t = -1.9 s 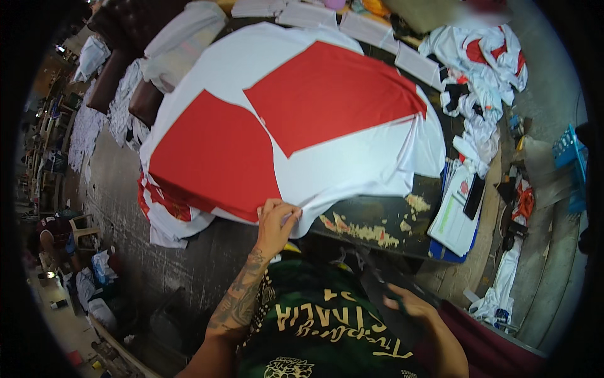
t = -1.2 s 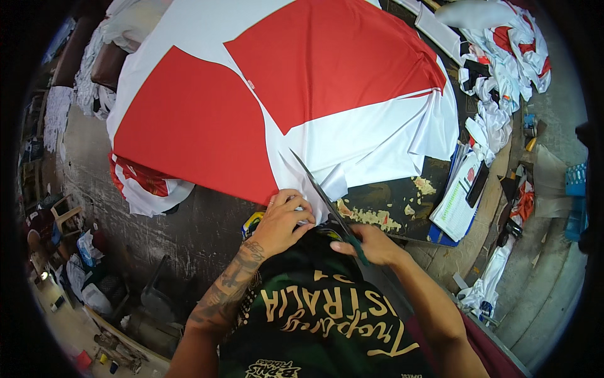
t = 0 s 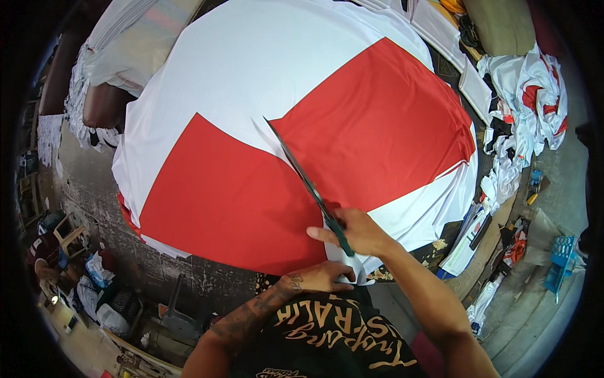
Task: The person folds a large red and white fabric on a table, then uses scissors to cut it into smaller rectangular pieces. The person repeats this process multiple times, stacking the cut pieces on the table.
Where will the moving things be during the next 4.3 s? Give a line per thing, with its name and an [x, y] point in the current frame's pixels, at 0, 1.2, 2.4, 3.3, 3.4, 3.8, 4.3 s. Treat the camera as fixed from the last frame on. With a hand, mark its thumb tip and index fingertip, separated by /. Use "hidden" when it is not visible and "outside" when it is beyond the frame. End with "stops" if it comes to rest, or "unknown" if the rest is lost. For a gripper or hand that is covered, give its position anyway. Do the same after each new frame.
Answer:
large black tailor scissors: [313, 192] [467, 243] [461, 250] stops
white fabric piece with red panel: [231, 198] [246, 219] [267, 196] [313, 190] [322, 172] [332, 155] [326, 207]
white fabric piece with red panel: [377, 128] [376, 120] [512, 153] stops
left hand: [349, 288]/[349, 279] [354, 164]/[344, 134] [173, 167]/[111, 88] [290, 74]/[274, 40] [311, 36]/[297, 9] [186, 221]/[177, 212] [193, 270]/[175, 256]
right hand: [311, 238]/[341, 237] [442, 251]/[448, 255] [355, 272]/[357, 258] [410, 154]/[428, 134] [431, 124]/[445, 105] [365, 284]/[369, 280] [385, 298]/[392, 289]

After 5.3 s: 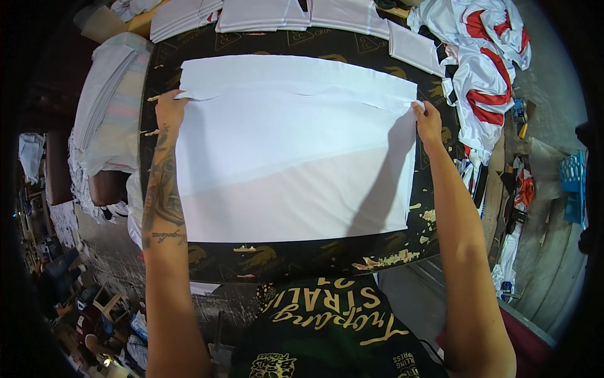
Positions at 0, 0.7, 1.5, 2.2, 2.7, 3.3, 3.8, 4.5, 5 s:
white fabric piece with red panel: [484, 90] [484, 90] [484, 90] [484, 90] [484, 90] [477, 88] [464, 124] [301, 336] [286, 330]
left hand: [187, 98]/[182, 93] [340, 178]/[346, 150] [208, 228]/[195, 216] [187, 189]/[173, 185] [200, 227]/[188, 216] [344, 240]/[346, 229] [450, 209]/[463, 183] unknown
right hand: [413, 103]/[417, 110] [403, 202]/[411, 197] [387, 201]/[392, 194] [384, 223]/[387, 210] [394, 231]/[400, 218] [497, 94]/[501, 96] unknown

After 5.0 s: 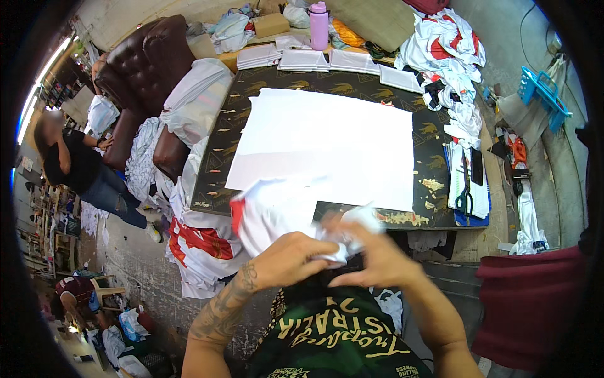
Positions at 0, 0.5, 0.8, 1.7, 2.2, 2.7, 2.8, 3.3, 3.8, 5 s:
white fabric piece with red panel: [288, 217] [328, 186] [327, 127] [312, 165] [314, 188] [319, 186] [320, 169] [325, 159] [327, 157] [319, 153]
left hand: [316, 258]/[318, 244] [199, 189]/[207, 182] [214, 88]/[208, 89] [246, 189]/[244, 185] [254, 239]/[273, 234] [202, 215]/[188, 207] [212, 170]/[212, 163] [266, 113]/[259, 116] [270, 105]/[262, 104] [225, 190]/[219, 190]
right hand: [354, 272]/[347, 239] [460, 182]/[458, 176] [457, 77]/[458, 77] [386, 205]/[387, 200] [367, 253]/[374, 248] [406, 254]/[412, 245] [417, 221]/[419, 210] [408, 140]/[413, 150] [401, 128]/[407, 137] [407, 211]/[415, 216]

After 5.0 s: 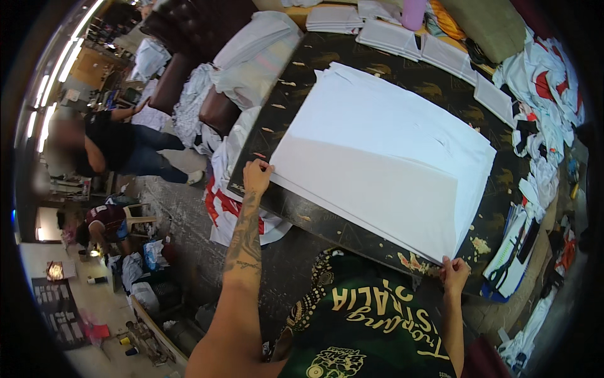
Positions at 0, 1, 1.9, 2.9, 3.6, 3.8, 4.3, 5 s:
large black tailor scissors: [514, 255] [514, 255] [514, 255] [514, 255] [514, 255] [514, 255] [512, 253] [480, 284]
white fabric piece with red panel: [382, 163] [389, 167] [406, 168] [380, 164] [378, 163] [382, 157] [389, 163] [389, 163]
left hand: [269, 168]/[264, 166] [309, 172]/[298, 157] [469, 181]/[477, 175] [268, 178]/[265, 178] [274, 186]/[268, 179] [313, 152]/[313, 137] [329, 147]/[322, 120] [421, 254]/[423, 248]
right hand: [445, 256]/[450, 266] [443, 262]/[444, 263] [439, 263]/[440, 273] [406, 251]/[403, 260] [411, 247]/[409, 258] [422, 205]/[426, 194] [489, 260]/[503, 256] [461, 279]/[462, 285]

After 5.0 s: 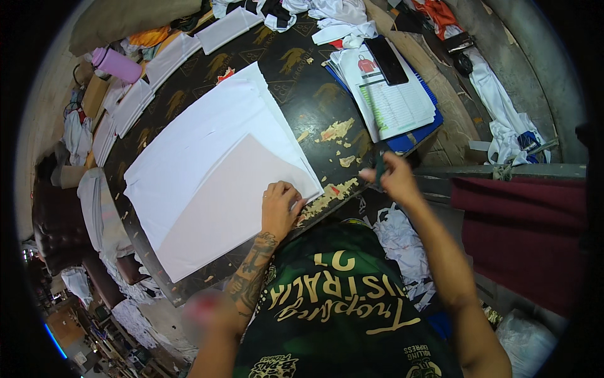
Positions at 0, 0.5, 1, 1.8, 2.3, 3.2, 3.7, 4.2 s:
large black tailor scissors: [379, 156] [325, 168] [325, 165] [336, 158] [257, 197] [348, 227] [339, 221] [343, 213]
white fabric piece with red panel: [217, 170] [217, 170] [219, 175] [222, 173] [213, 183] [219, 172] [224, 174] [227, 175]
left hand: [303, 202]/[297, 196] [280, 177]/[278, 165] [244, 148]/[236, 138] [181, 273]/[182, 277] [184, 275]/[178, 274] [299, 205]/[300, 198] [305, 214]/[306, 202] [303, 217]/[306, 204]
right hand: [363, 170]/[375, 170] [332, 199]/[348, 188] [337, 198]/[351, 188] [335, 161]/[351, 167] [283, 217]/[298, 215] [364, 266]/[368, 260] [341, 259]/[357, 256] [352, 252]/[376, 247]

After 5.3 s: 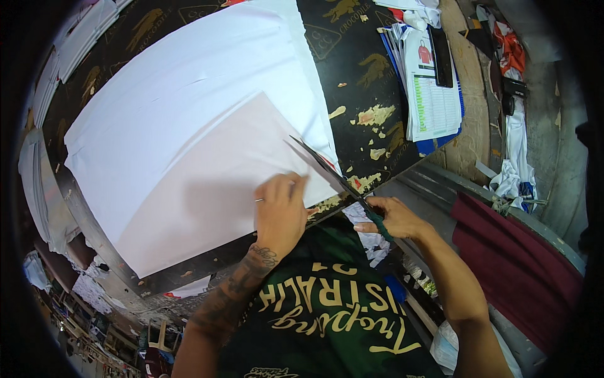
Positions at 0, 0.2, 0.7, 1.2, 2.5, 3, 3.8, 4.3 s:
large black tailor scissors: [345, 186] [347, 188] [328, 175] [305, 156] [301, 72] [287, 84] [217, 125] [183, 156]
white fabric piece with red panel: [203, 137] [202, 139] [200, 134] [198, 135] [194, 141] [194, 147] [183, 157] [179, 160]
left hand: [303, 208]/[311, 183] [299, 207]/[308, 180] [295, 205]/[300, 177] [300, 204]/[300, 178] [298, 156]/[287, 131] [302, 153]/[288, 129] [317, 146]/[299, 126] [319, 147]/[301, 124]
right hand: [355, 231]/[372, 223] [353, 230]/[366, 221] [330, 222]/[356, 215] [299, 203]/[327, 206] [350, 77]/[348, 52] [339, 91]/[343, 62] [253, 140]/[264, 94] [214, 173]/[212, 130]

